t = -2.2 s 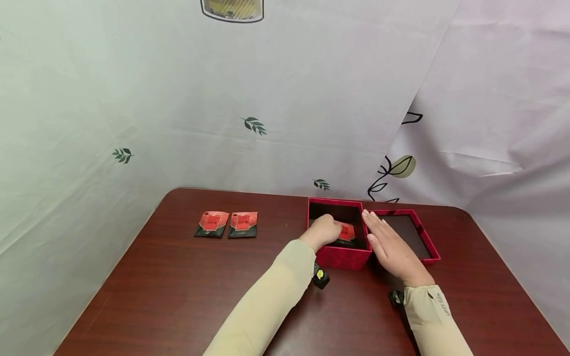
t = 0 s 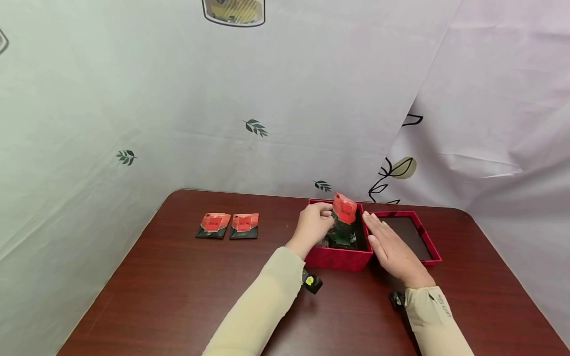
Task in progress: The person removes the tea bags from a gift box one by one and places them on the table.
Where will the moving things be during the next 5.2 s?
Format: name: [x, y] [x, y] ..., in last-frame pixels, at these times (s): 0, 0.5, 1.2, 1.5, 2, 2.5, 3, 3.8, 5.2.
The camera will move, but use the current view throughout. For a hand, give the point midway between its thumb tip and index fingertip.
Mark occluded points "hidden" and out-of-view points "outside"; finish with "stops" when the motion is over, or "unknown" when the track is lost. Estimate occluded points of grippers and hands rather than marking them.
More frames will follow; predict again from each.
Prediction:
red tea bag: [344, 213] [331, 206] [287, 195] [280, 201] [277, 210] [276, 220] stops
left hand: [331, 213] [316, 210] [271, 203] [264, 207] [261, 217] [260, 223] [259, 226] [258, 228] [281, 219]

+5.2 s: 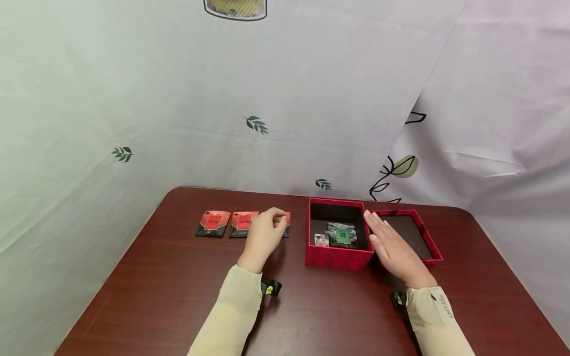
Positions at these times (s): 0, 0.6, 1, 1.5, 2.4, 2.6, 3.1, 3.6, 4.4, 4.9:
green tea bag: [343, 234] [343, 234] [343, 234] [343, 234] [347, 234] [347, 232] [348, 230] [348, 229] [347, 216] [333, 211]
left hand: [282, 218] [320, 215] [334, 213] [338, 218] [337, 219] [336, 219] [342, 234] [338, 235] [330, 216] [312, 212]

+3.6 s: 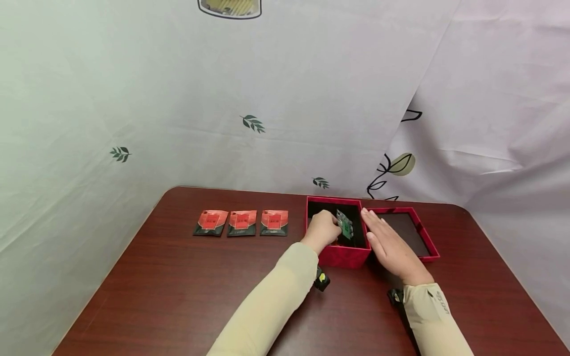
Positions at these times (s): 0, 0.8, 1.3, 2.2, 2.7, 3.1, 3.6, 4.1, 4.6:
green tea bag: [345, 227] [343, 215] [329, 209] [273, 210] [241, 216] [213, 226] [197, 237] [198, 245] [200, 251]
left hand: [335, 233] [327, 214] [309, 211] [251, 213] [218, 222] [189, 234] [173, 245] [174, 253] [174, 258]

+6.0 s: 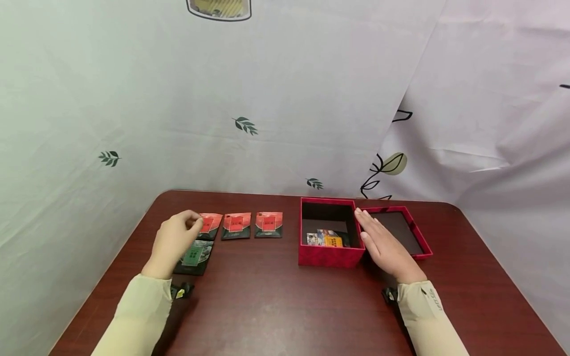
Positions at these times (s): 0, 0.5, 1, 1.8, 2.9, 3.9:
left hand: [195, 222] [235, 206] [286, 209] [324, 217] [324, 223] [328, 229]

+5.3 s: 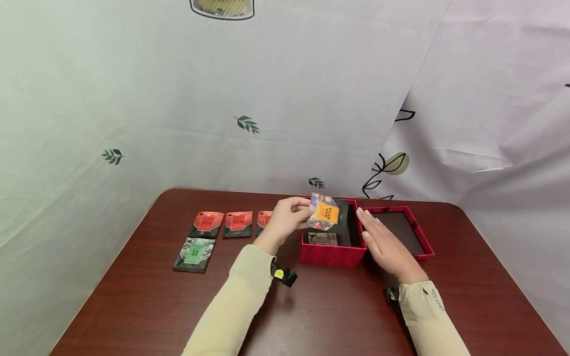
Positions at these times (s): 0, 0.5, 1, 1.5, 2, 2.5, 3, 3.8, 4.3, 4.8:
orange-label tea bag: [328, 213] [308, 217] [278, 226] [253, 233] [240, 241] [231, 251] stops
left hand: [312, 209] [292, 209] [265, 215] [242, 221] [234, 227] [228, 236] [231, 238] [228, 234] [237, 223] [260, 219]

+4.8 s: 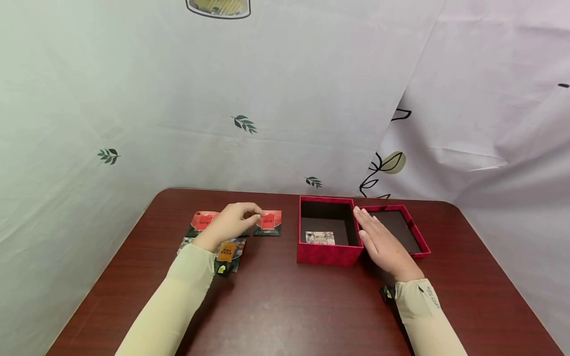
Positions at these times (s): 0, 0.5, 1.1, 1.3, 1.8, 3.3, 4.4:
beige patterned tea bag: [320, 237] [320, 237] [320, 237] [320, 237] [320, 237] [337, 238] [337, 229]
left hand: [257, 219] [288, 215] [317, 220] [320, 227] [323, 241] [323, 228] [326, 226]

